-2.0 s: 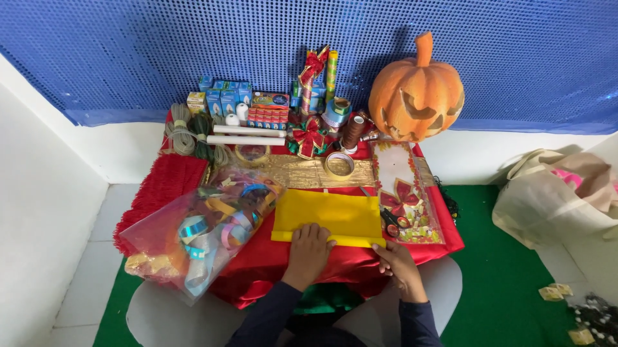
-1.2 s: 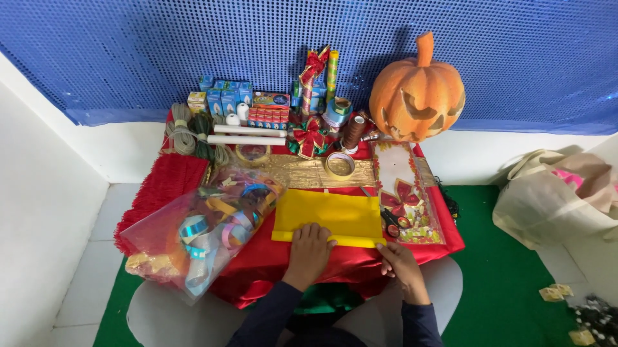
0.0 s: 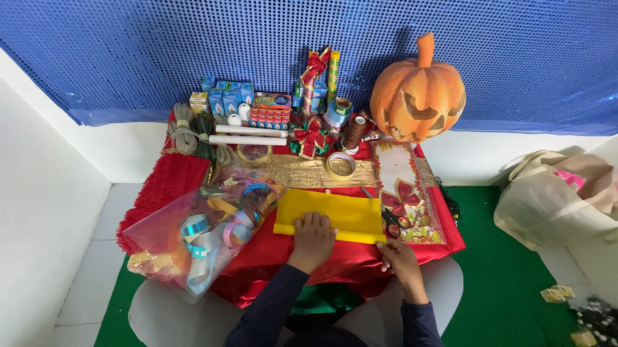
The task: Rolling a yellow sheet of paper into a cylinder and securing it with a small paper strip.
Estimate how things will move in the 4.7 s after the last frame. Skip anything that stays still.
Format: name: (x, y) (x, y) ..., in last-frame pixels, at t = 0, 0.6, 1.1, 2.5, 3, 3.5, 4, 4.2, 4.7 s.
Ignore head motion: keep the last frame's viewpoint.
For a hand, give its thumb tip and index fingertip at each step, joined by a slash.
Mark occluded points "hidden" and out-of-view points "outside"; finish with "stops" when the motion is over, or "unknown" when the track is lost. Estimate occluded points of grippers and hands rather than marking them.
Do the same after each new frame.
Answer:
left hand: (336, 230)/(324, 224) (337, 230)/(324, 226) (337, 227)/(325, 223) (338, 220)/(326, 215) (337, 219)/(328, 209) (336, 215)/(330, 206) (336, 211)/(335, 192) (336, 211)/(335, 191) (333, 215)/(332, 195)
right hand: (379, 243)/(376, 248) (379, 247)/(382, 258) (375, 250)/(374, 247) (365, 242)/(360, 234) (345, 241)/(338, 229) (342, 237)/(337, 226) (341, 233)/(338, 220) (340, 234)/(338, 220) (340, 236)/(337, 225)

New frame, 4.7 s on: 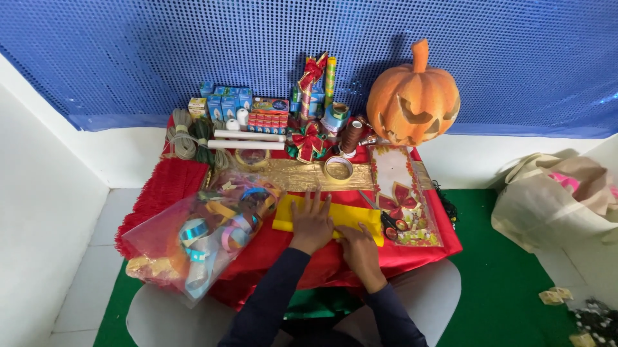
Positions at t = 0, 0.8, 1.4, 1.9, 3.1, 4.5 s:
left hand: (330, 217)/(329, 197) (331, 223)/(326, 199) (334, 259)/(317, 231) (340, 269)/(317, 226) (338, 260)/(319, 212) (342, 245)/(319, 200)
right hand: (338, 238)/(335, 227) (341, 244)/(331, 231) (343, 240)/(330, 231) (343, 239)/(334, 225) (342, 235)/(339, 227) (343, 225)/(342, 215)

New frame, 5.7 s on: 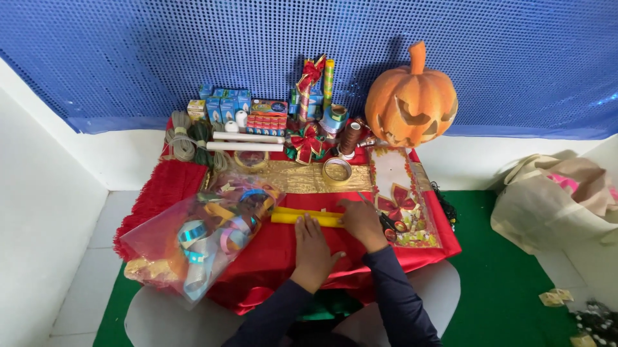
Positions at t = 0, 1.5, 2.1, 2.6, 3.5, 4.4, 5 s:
right hand: (341, 218)/(338, 205) (325, 212)/(323, 210) (328, 213)/(326, 213) (330, 214)/(326, 215) stops

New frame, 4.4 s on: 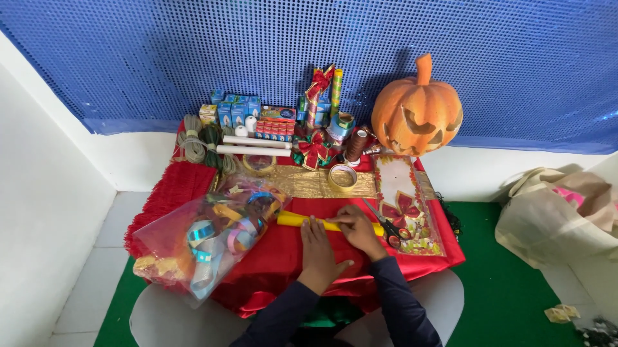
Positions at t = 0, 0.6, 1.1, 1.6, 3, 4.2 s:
left hand: (353, 264)/(321, 221) (353, 264)/(322, 222) (353, 263)/(321, 222) (352, 263)/(321, 221) (323, 232)/(330, 229) (326, 234)/(320, 226)
right hand: (341, 222)/(327, 219) (339, 220)/(328, 218) (341, 219)/(329, 214) (341, 223)/(328, 220) (382, 222)/(378, 212) (390, 230)/(399, 221)

